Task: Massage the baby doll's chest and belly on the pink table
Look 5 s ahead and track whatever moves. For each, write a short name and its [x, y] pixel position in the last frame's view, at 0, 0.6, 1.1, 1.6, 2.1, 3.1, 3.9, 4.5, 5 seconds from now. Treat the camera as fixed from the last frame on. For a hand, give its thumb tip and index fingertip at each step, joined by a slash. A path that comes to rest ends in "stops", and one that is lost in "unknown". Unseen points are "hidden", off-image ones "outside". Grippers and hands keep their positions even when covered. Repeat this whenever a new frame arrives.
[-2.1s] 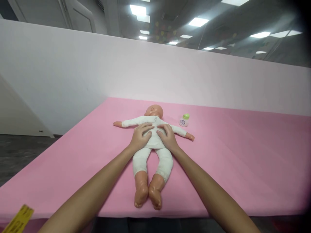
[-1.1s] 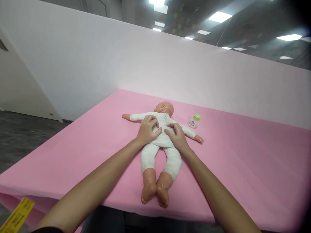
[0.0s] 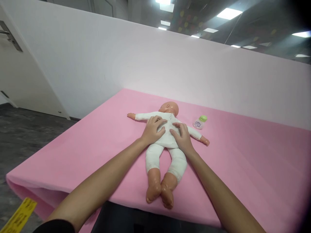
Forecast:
left hand: [164, 127]/[168, 122] [163, 127]/[167, 122] [164, 127]/[167, 125] [162, 126]/[165, 126] [162, 126]/[165, 126] [162, 125]/[162, 128] [162, 125]/[163, 127] stops

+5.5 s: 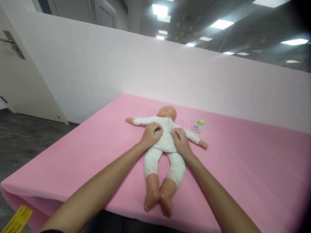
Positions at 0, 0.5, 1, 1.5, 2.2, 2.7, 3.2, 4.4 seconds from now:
right hand: [173, 132]/[172, 135] [171, 134]/[170, 129] stops

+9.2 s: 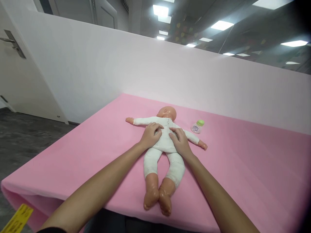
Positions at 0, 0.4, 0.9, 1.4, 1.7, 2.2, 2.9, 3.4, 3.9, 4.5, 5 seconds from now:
left hand: [159, 131]/[164, 130] [159, 131]/[164, 130] [160, 131]/[164, 130] [159, 131]/[164, 130] [159, 131]/[164, 130] [160, 131]/[164, 130] [159, 131]/[164, 125] [159, 131]/[163, 118] [159, 131]/[163, 125] [160, 131]/[161, 132] [161, 130]/[159, 133]
right hand: [170, 134]/[169, 129] [170, 133]/[169, 130] [171, 134]/[169, 129] [171, 134]/[169, 130] [170, 133]/[169, 130] [171, 133]/[169, 130] [171, 134]/[173, 125] [171, 134]/[172, 126] [171, 134]/[172, 125] [171, 134]/[171, 132] [171, 134]/[172, 136]

